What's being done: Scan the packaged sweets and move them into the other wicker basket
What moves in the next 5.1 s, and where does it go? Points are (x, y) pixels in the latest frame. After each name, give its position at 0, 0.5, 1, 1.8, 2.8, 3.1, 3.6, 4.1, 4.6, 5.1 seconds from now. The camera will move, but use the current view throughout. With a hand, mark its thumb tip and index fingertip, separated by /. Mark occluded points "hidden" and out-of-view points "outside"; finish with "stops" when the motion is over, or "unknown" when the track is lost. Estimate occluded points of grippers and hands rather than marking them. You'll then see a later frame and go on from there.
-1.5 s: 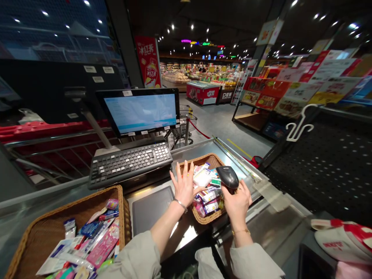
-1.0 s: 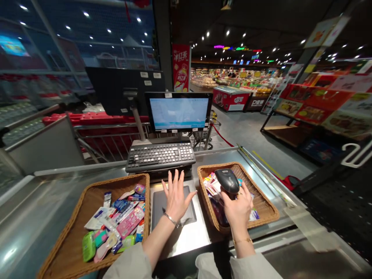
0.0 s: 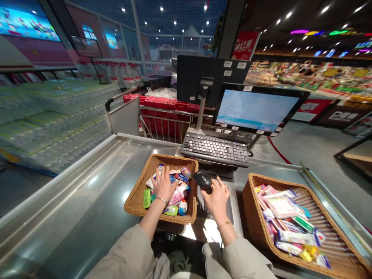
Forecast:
black handheld barcode scanner: (203, 181) (202, 180) (204, 179) (205, 178) (207, 181) (208, 181) (213, 181) (222, 183) (232, 186) (237, 189)
bright pink sweet packet: (177, 195) (177, 195) (177, 195) (176, 189) (175, 195) (176, 189) (183, 176) (197, 170) (208, 172) (215, 174)
left hand: (176, 181)/(169, 168) (176, 192)/(175, 178) (181, 193)/(184, 183) (175, 177)/(170, 178) (170, 197)/(175, 186) (171, 195)/(173, 181) (178, 182)/(178, 169) (191, 177)/(190, 163) (200, 177)/(201, 164) (208, 178)/(208, 165)
right hand: (204, 188)/(204, 185) (203, 188)/(203, 185) (204, 186)/(205, 184) (206, 186)/(206, 183) (208, 188)/(208, 184) (209, 189)/(209, 183) (214, 191)/(214, 186) (223, 193)/(224, 188) (232, 197)/(232, 192) (238, 200)/(238, 194)

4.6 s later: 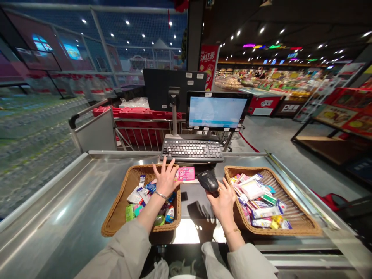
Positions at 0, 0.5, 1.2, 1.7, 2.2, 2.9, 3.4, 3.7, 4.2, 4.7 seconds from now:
black handheld barcode scanner: (209, 182) (213, 184) (216, 184) (218, 185) (220, 186) (240, 187) (260, 187) (273, 189) (282, 192) (252, 182)
bright pink sweet packet: (186, 174) (192, 174) (197, 174) (198, 175) (200, 175) (213, 176) (229, 178) (238, 180) (245, 177) (238, 175)
left hand: (181, 180)/(179, 167) (188, 180)/(186, 167) (192, 178)/(191, 167) (193, 178)/(192, 168) (195, 179)/(194, 167) (209, 180)/(209, 168) (223, 182)/(224, 168) (232, 183)/(234, 169) (244, 179)/(242, 166) (215, 182)/(212, 172)
right hand: (210, 192)/(210, 188) (214, 193)/(214, 188) (218, 195)/(218, 187) (219, 196)/(219, 188) (222, 196)/(222, 187) (240, 195)/(241, 188) (258, 195)/(261, 191) (269, 196)/(275, 192) (278, 198)/(282, 196) (251, 190)/(253, 186)

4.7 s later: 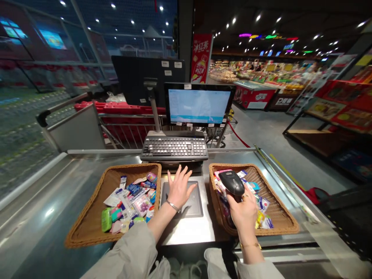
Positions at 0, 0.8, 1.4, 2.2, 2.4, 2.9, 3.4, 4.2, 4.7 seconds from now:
black handheld barcode scanner: (232, 183) (185, 182) (172, 184) (172, 181) (171, 179) (173, 178) (171, 178) (169, 183) (168, 183)
left hand: (194, 184)/(192, 172) (141, 190)/(139, 179) (140, 197)/(141, 182) (148, 182)/(153, 176) (149, 179)/(154, 177) (151, 179)/(153, 180) (144, 192)/(144, 188) (144, 193)/(144, 190) (132, 199)/(132, 194)
right hand: (229, 192)/(233, 186) (182, 191)/(187, 187) (171, 192)/(174, 189) (172, 189)/(173, 184) (172, 188)/(172, 183) (174, 188)/(174, 182) (172, 188)/(172, 182) (169, 191)/(170, 187) (167, 193)/(168, 187)

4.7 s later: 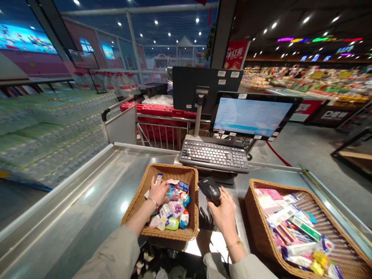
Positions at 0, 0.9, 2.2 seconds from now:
black handheld barcode scanner: (210, 190) (216, 188) (231, 194)
small blue and pink sweet tube: (170, 191) (180, 181) (209, 175)
left hand: (169, 197)/(170, 192) (175, 184)/(176, 180) (202, 177)/(203, 173)
right hand: (211, 200)/(211, 195) (217, 199)/(218, 192) (234, 205)/(233, 196)

